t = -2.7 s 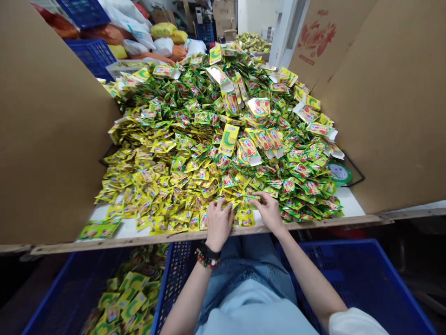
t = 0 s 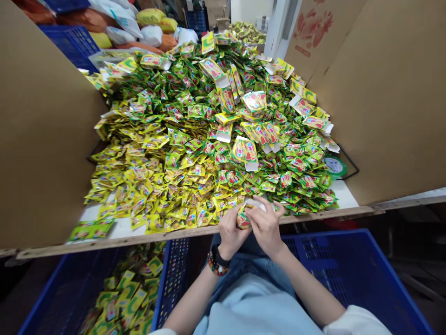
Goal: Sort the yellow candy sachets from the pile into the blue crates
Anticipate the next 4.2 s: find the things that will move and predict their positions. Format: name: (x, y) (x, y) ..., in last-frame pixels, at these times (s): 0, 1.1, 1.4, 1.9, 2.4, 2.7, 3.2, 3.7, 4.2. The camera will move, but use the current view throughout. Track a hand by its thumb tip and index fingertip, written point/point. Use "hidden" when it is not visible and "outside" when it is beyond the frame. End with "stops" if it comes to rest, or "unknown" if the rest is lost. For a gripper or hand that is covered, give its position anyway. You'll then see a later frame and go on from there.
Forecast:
yellow candy carton: (244, 216) (241, 219) (237, 219) (57, 332) hidden hidden hidden hidden hidden
bunch of green and yellow sachets: hidden hidden hidden hidden (244, 186) (241, 193) (232, 197) (243, 196) (248, 190)
left hand: (249, 222)/(244, 206) (247, 221)/(238, 204) (247, 221)/(238, 204) (123, 249)/(102, 250) (198, 177)/(201, 171) (195, 177)/(199, 178) (230, 196)/(227, 207) (241, 194)/(236, 202) unknown
right hand: (248, 213)/(240, 215) (242, 215)/(235, 206) (238, 226)/(230, 208) (242, 187)/(229, 175) (244, 185)/(245, 184) (241, 191)/(242, 189) (236, 197)/(238, 192) (245, 200)/(247, 194) (246, 191)/(245, 178)

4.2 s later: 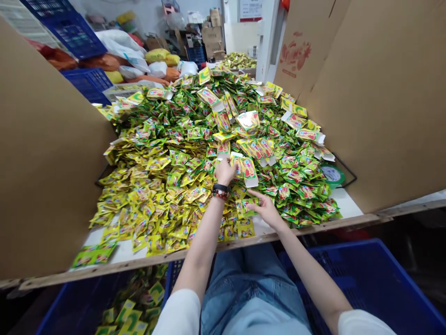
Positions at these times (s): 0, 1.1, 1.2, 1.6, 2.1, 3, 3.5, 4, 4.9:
yellow candy carton: hidden (241, 208) (243, 210) (243, 228) (247, 227) (245, 229) hidden hidden hidden
yellow candy carton: (249, 171) (249, 171) (249, 171) (249, 171) (249, 171) (249, 171) (249, 171) (249, 171) (242, 163)
bunch of green and yellow sachets: hidden hidden hidden hidden hidden hidden hidden (233, 192) (272, 200)
right hand: (246, 206)/(245, 193) (253, 195)/(247, 195) (252, 199)/(245, 198) (245, 217)/(238, 215) (251, 221)/(249, 203) (246, 238)/(238, 221) (240, 197)/(231, 190) (241, 195)/(238, 195) (273, 199)/(273, 195)

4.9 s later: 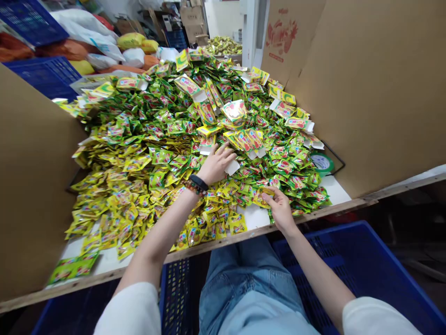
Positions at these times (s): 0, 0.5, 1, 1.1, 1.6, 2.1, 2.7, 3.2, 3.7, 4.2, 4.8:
yellow candy carton: (228, 160) (237, 218) (230, 222) (234, 226) (236, 227) (192, 259) hidden hidden hidden hidden hidden
yellow candy carton: (207, 145) (207, 145) (207, 145) (207, 145) (207, 145) (207, 145) (207, 145) (207, 145) (207, 145) (209, 148) (237, 204)
bunch of green and yellow sachets: (262, 196) (245, 207) hidden hidden hidden hidden hidden hidden hidden hidden hidden
bunch of green and yellow sachets: hidden hidden hidden hidden hidden hidden (221, 181) (225, 193) (230, 202) (264, 212) (254, 198)
left hand: (228, 172)/(239, 160) (241, 223)/(235, 207) unknown
right hand: (263, 195)/(264, 191) (244, 205)/(237, 208) (236, 220)/(233, 217) (240, 218)/(237, 206) (236, 222)/(231, 213) (231, 223)/(223, 220) (231, 191)/(224, 191) (230, 198)/(229, 195) (230, 206)/(230, 199) (263, 207)/(262, 205) (257, 193)/(254, 188)

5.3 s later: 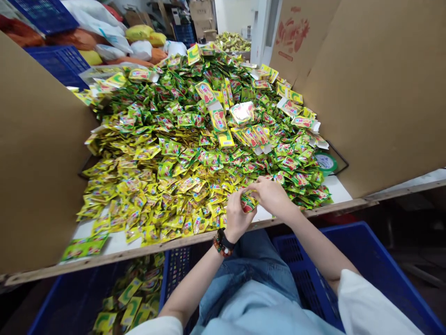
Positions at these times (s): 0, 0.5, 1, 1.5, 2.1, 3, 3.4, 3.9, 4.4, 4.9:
yellow candy carton: (247, 201) (240, 209) (244, 213) (241, 215) hidden hidden hidden hidden hidden hidden
yellow candy carton: (226, 139) (226, 139) (226, 139) (226, 139) (226, 139) (226, 139) (225, 138) (202, 151) (231, 206) (233, 214)
bunch of green and yellow sachets: hidden hidden hidden hidden hidden (231, 203) (273, 199) (268, 193) (244, 193) hidden
left hand: (252, 205)/(247, 191) (244, 211)/(238, 198) (250, 218)/(241, 207) (248, 216)/(239, 202) unknown
right hand: (252, 194)/(246, 193) (241, 206)/(233, 202) (240, 211)/(236, 196) (241, 213)/(234, 203) (247, 188)/(250, 184) (230, 200)/(229, 200) (267, 196)/(266, 196) (264, 192)/(263, 189) (243, 192)/(238, 190) (237, 206)/(228, 201)

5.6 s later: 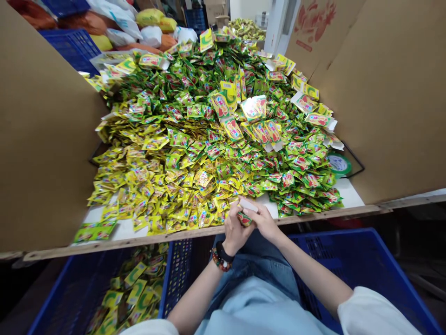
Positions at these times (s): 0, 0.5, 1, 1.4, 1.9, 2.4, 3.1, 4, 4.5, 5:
yellow candy carton: (245, 214) (245, 219) (175, 266) (85, 326) stops
yellow candy carton: (232, 128) (232, 128) (232, 128) (232, 128) (232, 128) (233, 122) (227, 166) (235, 207) (232, 215) (238, 219)
bunch of green and yellow sachets: hidden hidden hidden (263, 187) (240, 193) (288, 203) (248, 164) (241, 194) hidden hidden
right hand: (243, 211)/(237, 199) (239, 221)/(233, 207) (266, 191)/(252, 186) (264, 184)/(260, 184) (241, 194)/(240, 189) (284, 197)/(283, 194) (247, 162)/(248, 160) (241, 194)/(235, 196) (233, 208)/(225, 200) (236, 210)/(231, 198)

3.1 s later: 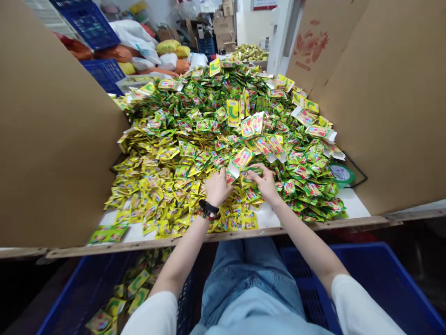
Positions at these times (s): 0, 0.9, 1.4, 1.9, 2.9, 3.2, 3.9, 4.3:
yellow candy carton: (230, 175) (237, 213) (234, 221) (239, 224) (98, 285) hidden hidden hidden
bunch of green and yellow sachets: (250, 173) (243, 201) hidden hidden hidden hidden hidden hidden
bunch of green and yellow sachets: hidden hidden hidden hidden hidden hidden (227, 219) (258, 215)
left hand: (231, 185)/(226, 174) (246, 215)/(236, 203) (241, 222)/(232, 209) (245, 226)/(234, 212) (129, 258)/(94, 265) (189, 211)/(186, 211) (221, 221)/(218, 217) (227, 188)/(234, 182)
right hand: (249, 172)/(250, 170) (243, 202)/(237, 204) (236, 215)/(228, 207) (239, 216)/(234, 205) (256, 206)/(246, 197) (253, 197)/(247, 195) (226, 214)/(227, 211) (252, 214)/(252, 211)

